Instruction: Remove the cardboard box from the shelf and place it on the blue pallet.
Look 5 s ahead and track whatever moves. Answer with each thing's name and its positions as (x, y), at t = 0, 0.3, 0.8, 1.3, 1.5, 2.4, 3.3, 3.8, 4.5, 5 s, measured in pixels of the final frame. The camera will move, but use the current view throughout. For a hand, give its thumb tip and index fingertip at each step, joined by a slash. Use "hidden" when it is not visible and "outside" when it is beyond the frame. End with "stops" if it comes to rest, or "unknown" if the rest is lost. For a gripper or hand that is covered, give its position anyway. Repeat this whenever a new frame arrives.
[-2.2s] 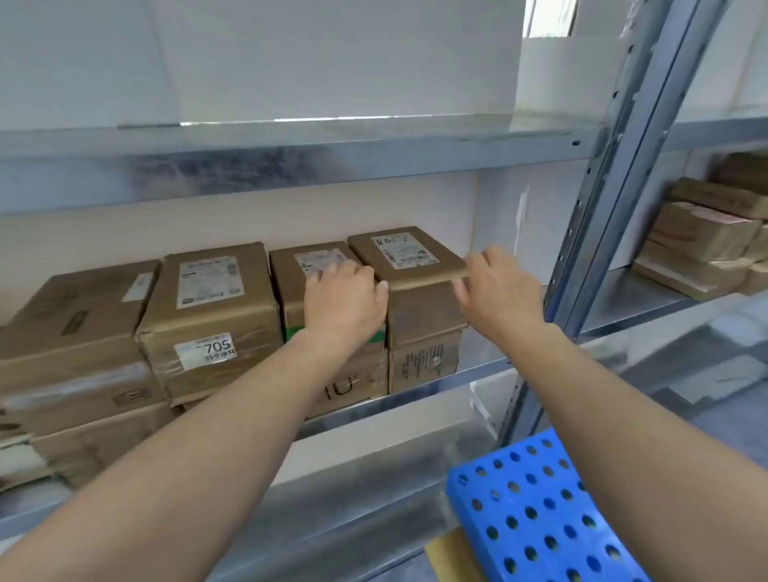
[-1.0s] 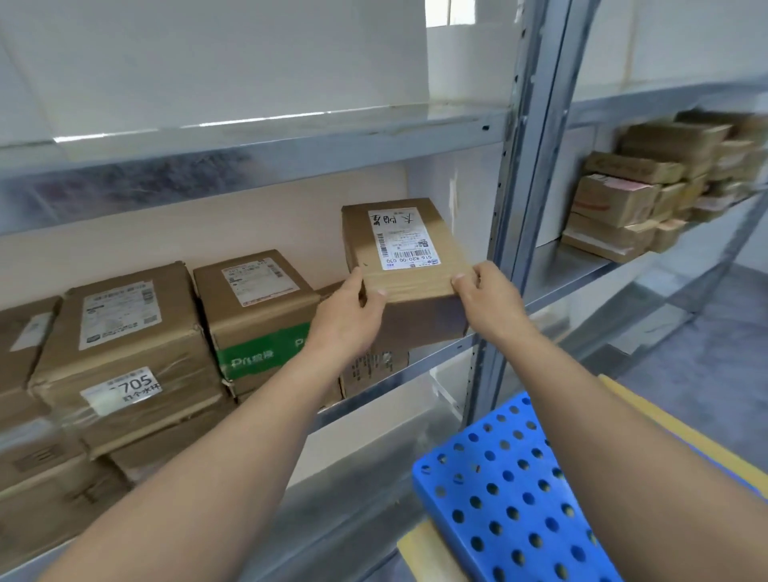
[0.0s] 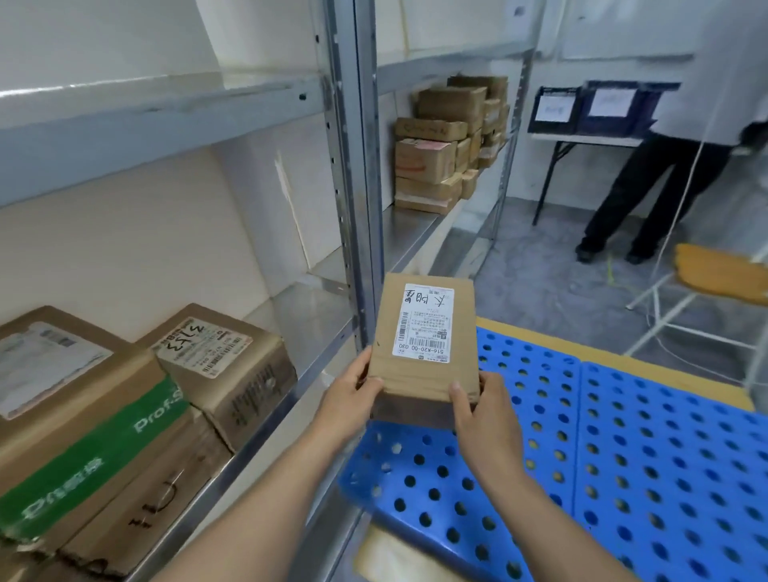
cardboard box with handwritten shipping label: (425, 344) (446, 357) (457, 354) (458, 343) (456, 338) stops
cardboard box with green tape: (72, 414) (72, 414) (72, 414) (72, 414) (72, 414) (72, 414) (72, 414) (54, 409) (105, 387) (247, 372)
left hand: (380, 377)/(381, 335) (403, 373)/(406, 341) (408, 403)/(413, 351) (405, 381)/(413, 339) (405, 377)/(413, 339) (406, 381)/(385, 348) (140, 513)/(35, 504) (67, 486)/outside (66, 477)/(17, 457) (203, 496)/(169, 428)
right hand: (457, 378)/(469, 375) (469, 391)/(485, 392) (455, 419)/(494, 386) (457, 409)/(484, 387) (457, 402)/(478, 381) (488, 379)/(499, 338) (272, 424)/(270, 375) (145, 363)/(155, 350) (190, 364)/(159, 350) (319, 414)/(313, 350)

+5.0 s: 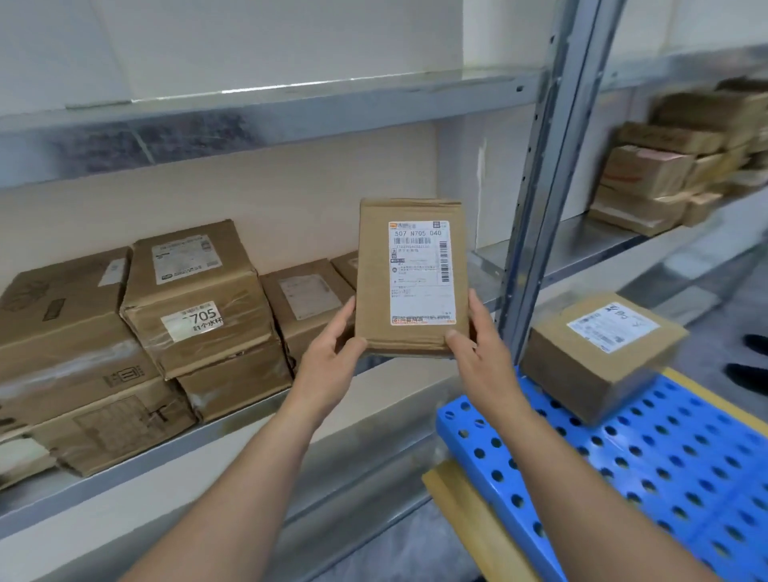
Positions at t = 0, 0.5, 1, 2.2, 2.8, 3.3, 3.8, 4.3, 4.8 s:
cardboard box with green tape: (412, 276) (477, 333) (500, 393) (517, 401) (518, 395) stops
cardboard box with 705 sticker: (194, 296) (194, 296) (194, 296) (194, 296) (194, 296) (194, 296) (194, 296) (194, 296) (144, 276)
left hand: (362, 338)/(358, 291) (405, 363)/(422, 327) (435, 381)/(453, 369) (443, 408)/(460, 403) (427, 388)/(436, 357) (361, 360)/(361, 325) (233, 355)/(209, 320) (152, 324)/(118, 304) (135, 309)/(141, 330)
right hand: (447, 329)/(459, 285) (487, 392)/(521, 357) (494, 431)/(541, 418) (497, 477)/(522, 456) (531, 443)/(556, 418) (391, 394)/(401, 374) (285, 339)/(298, 315) (243, 269)/(269, 259) (245, 284)/(262, 252)

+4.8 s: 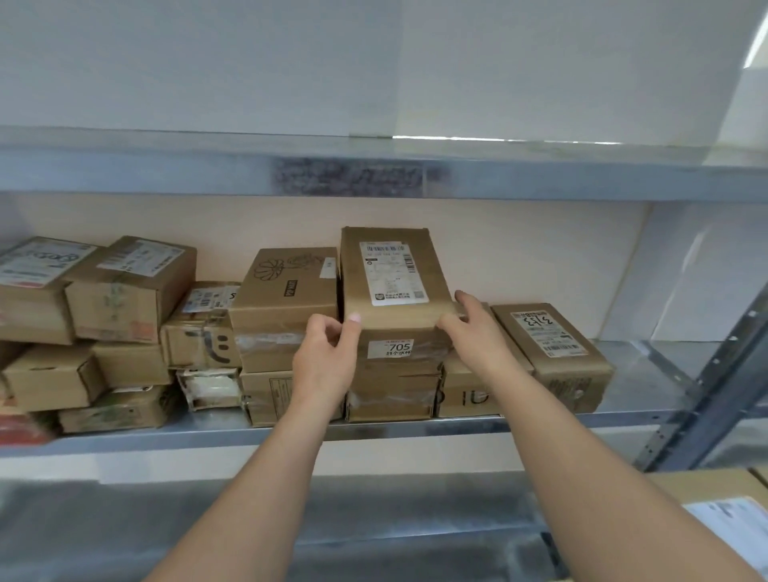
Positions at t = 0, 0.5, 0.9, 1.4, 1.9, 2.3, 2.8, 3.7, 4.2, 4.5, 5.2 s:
cardboard box with 705 sticker: (394, 294) (424, 298) (527, 346) (713, 412) outside outside outside outside outside stops
left hand: (354, 313)/(348, 330) (388, 364)/(373, 318) (474, 411)/(462, 350) (630, 481)/(619, 399) outside outside outside outside outside outside (572, 506)/(547, 440)
right hand: (438, 316)/(453, 288) (467, 368)/(471, 311) (566, 427)/(589, 363) (756, 533)/outside outside outside outside outside outside outside (589, 528)/(622, 492)

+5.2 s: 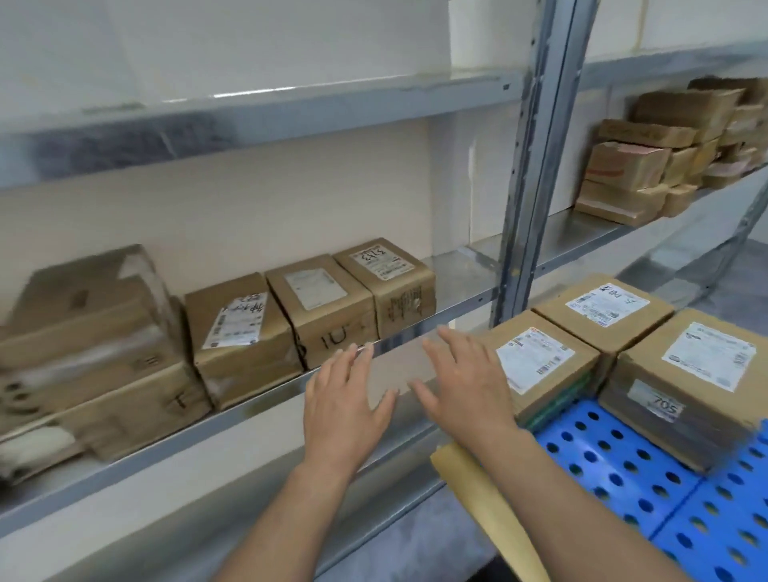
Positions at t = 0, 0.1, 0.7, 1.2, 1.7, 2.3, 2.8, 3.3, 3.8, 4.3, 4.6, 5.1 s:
POP MART cardboard box with flower drawing: (90, 330) (90, 330) (90, 330) (79, 322) (65, 309) (182, 322) (368, 351) (582, 414) (635, 463) (609, 496) (600, 471) (593, 444)
left hand: (395, 386)/(371, 346) (359, 381)/(328, 336) (50, 362)/outside outside outside (121, 427)/(91, 357) (306, 465)/(287, 378) (492, 491)/(497, 405) (536, 491)/(549, 420) (541, 500)/(561, 450) (513, 412)/(532, 400) (511, 401)/(527, 398)
right hand: (415, 396)/(431, 359) (380, 378)/(394, 336) (132, 328)/(169, 292) (97, 301)/(142, 291) (98, 325)/(131, 284) (226, 382)/(229, 321) (418, 452)/(434, 374) (622, 550)/(677, 483) (651, 578)/(712, 536) (616, 560)/(677, 548) (613, 523)/(667, 516) (600, 484)/(650, 484)

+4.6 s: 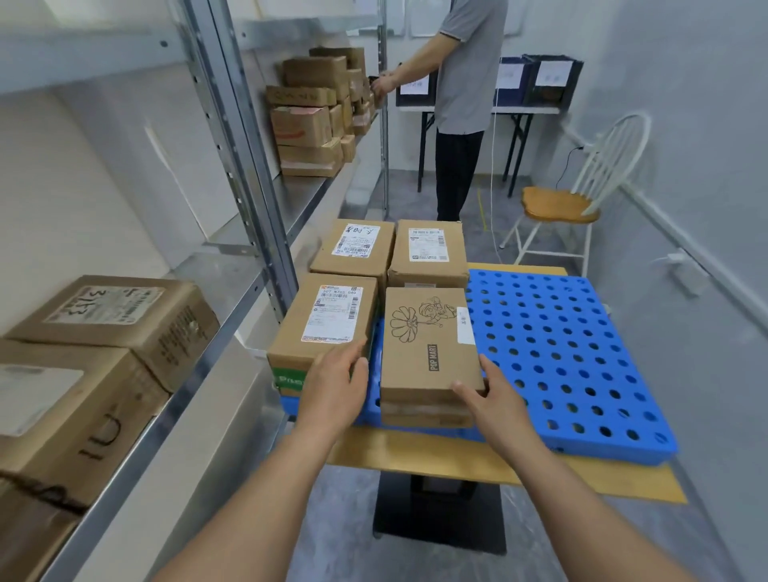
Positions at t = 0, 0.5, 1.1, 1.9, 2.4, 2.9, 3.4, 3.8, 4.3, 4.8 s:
POP MART cardboard box with flower drawing: (428, 354) (416, 340) (404, 340) stops
left hand: (360, 355)/(365, 337) (351, 349)/(359, 339) (350, 349)/(354, 330) (206, 499)/(177, 472) outside outside outside outside unknown
right hand: (455, 378)/(471, 351) (434, 362)/(453, 341) (423, 350)/(435, 316) (268, 477)/(250, 434) (123, 581)/(97, 532) outside outside outside outside outside

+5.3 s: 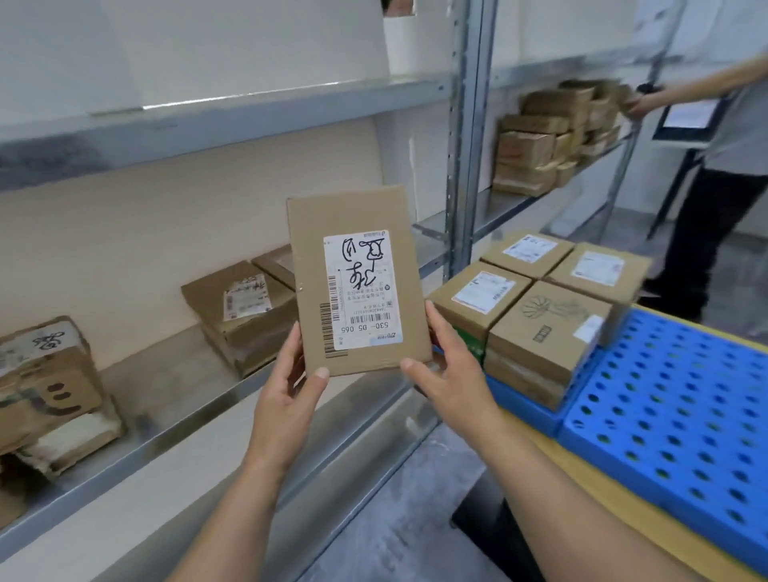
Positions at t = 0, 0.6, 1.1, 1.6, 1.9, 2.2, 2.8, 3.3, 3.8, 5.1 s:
cardboard box with large black handwriting on label: (358, 281) (531, 288) (713, 288) outside outside (759, 348) (708, 309) (707, 306) (742, 295) hidden
left hand: (323, 369)/(300, 316) (458, 363)/(456, 306) (618, 346)/(621, 289) (746, 351)/(745, 306) (723, 356)/(723, 324) (708, 347)/(701, 326) (641, 296)/(638, 290) (642, 294)/(637, 282) (654, 301)/(644, 282) (273, 310)/(242, 308)
right hand: (400, 360)/(423, 298) (550, 391)/(604, 335) (718, 393)/outside outside outside outside (738, 335)/(754, 325) (730, 326)/(765, 322) (677, 322)/(685, 304) (309, 301)/(309, 287)

